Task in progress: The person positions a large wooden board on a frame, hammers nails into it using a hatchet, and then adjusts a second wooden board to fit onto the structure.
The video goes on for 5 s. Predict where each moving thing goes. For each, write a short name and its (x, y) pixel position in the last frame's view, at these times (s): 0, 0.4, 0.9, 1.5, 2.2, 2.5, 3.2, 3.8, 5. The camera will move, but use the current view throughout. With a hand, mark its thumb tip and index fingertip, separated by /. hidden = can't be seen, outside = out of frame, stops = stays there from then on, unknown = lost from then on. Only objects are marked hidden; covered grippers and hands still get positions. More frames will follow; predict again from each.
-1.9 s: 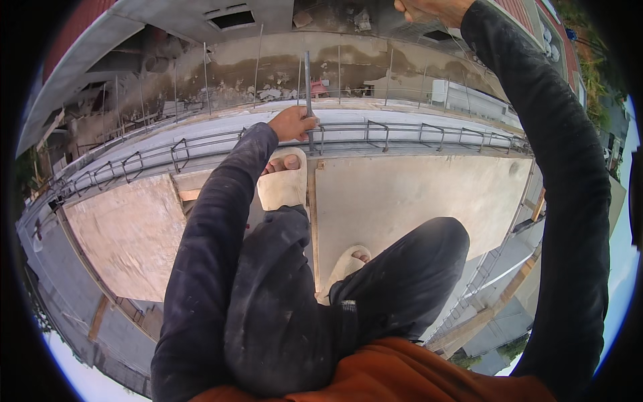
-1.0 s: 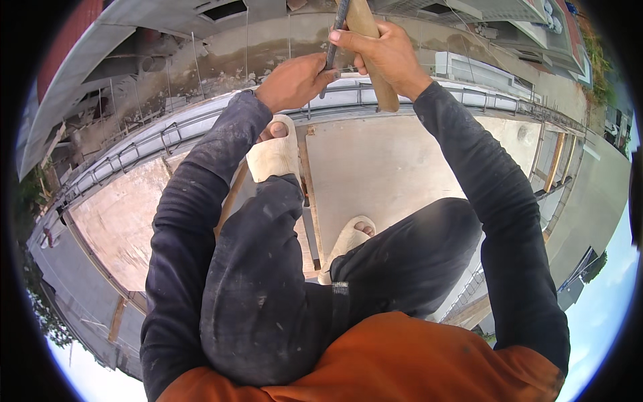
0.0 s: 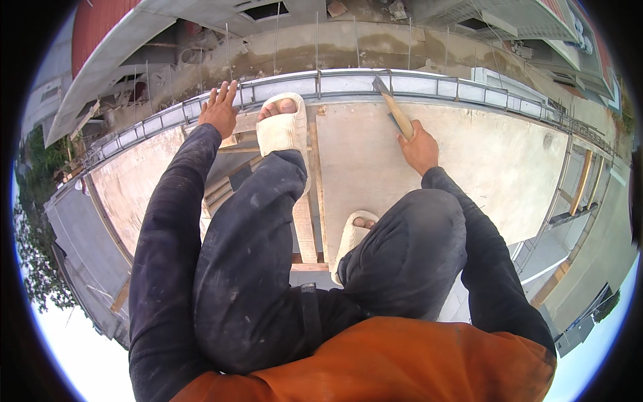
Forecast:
hatchet with wooden handle: (396, 111) (393, 106) (403, 112) (403, 111) (440, 147) (448, 160) (442, 173) (442, 173) (447, 169)
short metal rod: (396, 123) hidden hidden hidden hidden hidden (440, 186) stops
small nail: hidden hidden hidden hidden hidden hidden hidden (369, 103) (324, 125)
left hand: (231, 111)/(234, 81) (229, 108)/(232, 82) (273, 129)/(290, 134) (291, 123)/(317, 134) (280, 169)/(278, 164) (327, 163)/(335, 152) (344, 147)/(352, 138) (360, 106)/(363, 96) (320, 129)/(322, 123)
right hand: (400, 135)/(411, 130) (398, 133)/(409, 119) (404, 136)/(415, 123) (404, 137)/(414, 129) (435, 167)/(445, 163) (435, 175)/(448, 175) (480, 196)/(480, 200) (489, 193)/(495, 196) (437, 185)/(457, 181)

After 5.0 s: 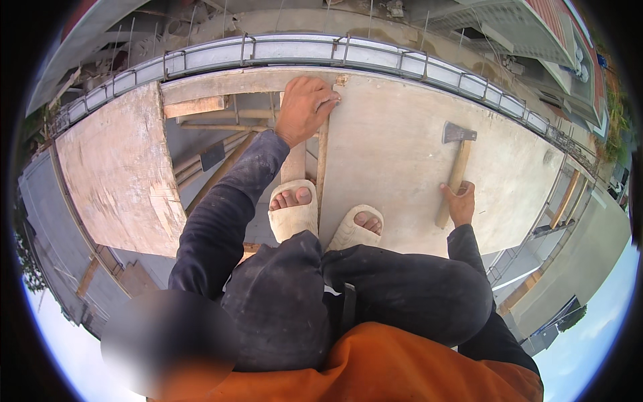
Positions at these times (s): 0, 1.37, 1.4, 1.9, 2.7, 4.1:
hatchet with wooden handle: (458, 169) (387, 135) (381, 134) (381, 128) (358, 127) (500, 207)
left hand: (332, 103)/(335, 97) (325, 110)/(333, 104) (325, 111)/(333, 104) (327, 149)/(313, 123) (329, 150)/(316, 124) (302, 152)/(301, 128)
right hand: (444, 185)/(462, 183) (382, 168)/(394, 156) (381, 169)/(393, 158) (387, 168)/(393, 162) (369, 162)/(381, 162) (476, 208)/(478, 212)

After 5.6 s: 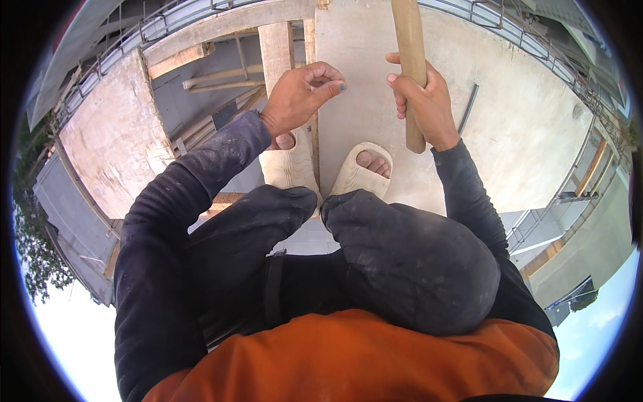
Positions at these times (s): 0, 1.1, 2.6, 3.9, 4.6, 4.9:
hatchet with wooden handle: (409, 45) (382, 138) (371, 139) (375, 128) (376, 124) (368, 119)
small nail: (343, 86) (328, 129) (329, 112) hidden hidden hidden
left hand: (341, 86)/(340, 86) (322, 132)/(326, 126) (320, 114)/(324, 107) (312, 82)/(295, 40) (315, 74)/(299, 20) (314, 74)/(300, 20)
right hand: (392, 77)/(388, 65) (393, 171)/(400, 164) (382, 159)/(394, 154) (389, 149)/(398, 146) (384, 150)/(393, 142) (380, 146)/(395, 141)

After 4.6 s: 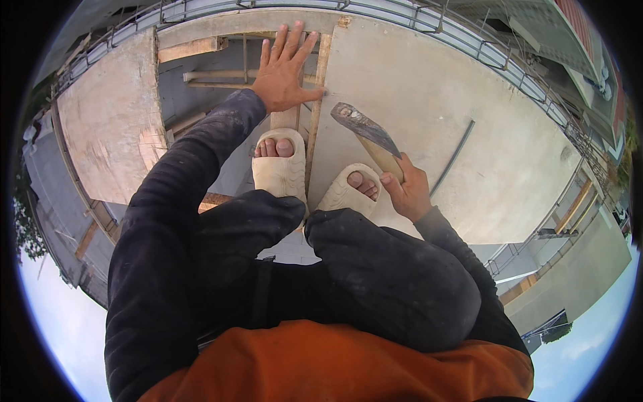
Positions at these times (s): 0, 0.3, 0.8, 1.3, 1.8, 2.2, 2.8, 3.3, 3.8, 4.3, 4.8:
hatchet with wooden handle: (374, 147) (365, 142) (367, 157) (391, 138) (416, 149) stops
small clear container of nails: (566, 153) (566, 153) (566, 153) (566, 153) (566, 153) (566, 153) (566, 153) (566, 153) (566, 153) (540, 148) (514, 162)
left hand: (321, 89)/(316, 33) (320, 89)/(317, 34) (322, 88)/(320, 33) (314, 87)/(317, 29) (305, 90)/(326, 40) (256, 151)/(251, 118) (198, 282)/(197, 246) (301, 349)/(274, 296) (376, 390)/(341, 357) (363, 401)/(337, 376) (357, 387)/(339, 365)
right hand: (378, 173)/(386, 167) (374, 169)/(388, 166) (375, 176)/(390, 172) (383, 163)/(389, 168) (404, 193)/(420, 184) (389, 285)/(395, 280) (407, 342)/(406, 338) (482, 299)/(479, 297) (551, 161)/(563, 164) (534, 155)/(533, 154) (505, 175)/(510, 169)

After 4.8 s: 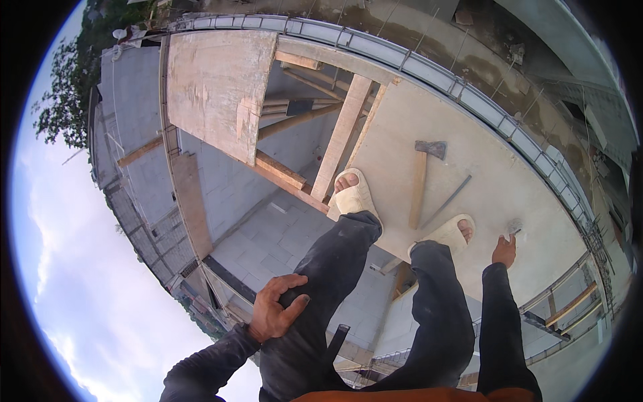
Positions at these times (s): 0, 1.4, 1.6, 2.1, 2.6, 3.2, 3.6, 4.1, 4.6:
weathered plywood board: (219, 88) (219, 88) (219, 88) (219, 88) (219, 88) (219, 88) (219, 88) (214, 98) (190, 125)
small clear container of nails: (513, 227) (499, 250) (499, 250) (499, 250) (499, 250) (499, 250) hidden hidden hidden
left hand: (305, 301)/(303, 280) outside/(278, 395) outside outside outside outside (257, 268)/(264, 265) (279, 206)/(275, 200) (232, 168)/(212, 163)
right hand: (502, 235)/(509, 234) (483, 345)/(465, 348) (493, 339)/(501, 337) (495, 323)/(520, 317) (486, 302)/(513, 294) (468, 283)/(492, 283) (363, 114)/(378, 116) (268, 79)/(281, 76) (219, 100)/(226, 95)

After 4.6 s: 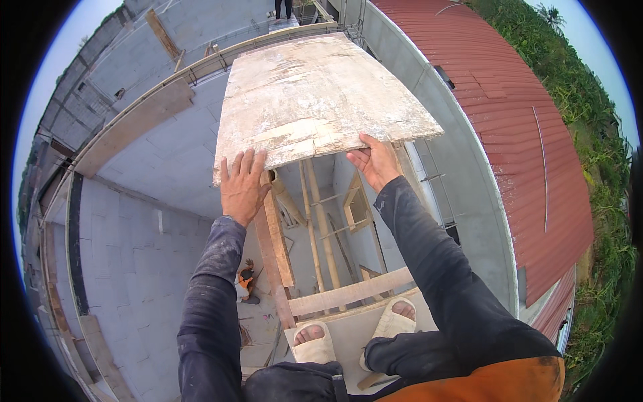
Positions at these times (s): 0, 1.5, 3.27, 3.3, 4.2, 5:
weathered plywood board: (309, 98) (278, 170) (314, 185) (319, 185) (308, 196) (241, 127)
left hand: (263, 186)/(261, 153) (207, 251)/(208, 235) (234, 247)/(228, 259) (234, 247)/(228, 259) (238, 251)/(226, 255) (245, 254)/(233, 259)
right hand: (361, 134)/(357, 136) (398, 154)/(410, 140) (416, 205)/(428, 206) (417, 205)/(429, 206) (427, 207)/(436, 200) (429, 223)/(443, 222)

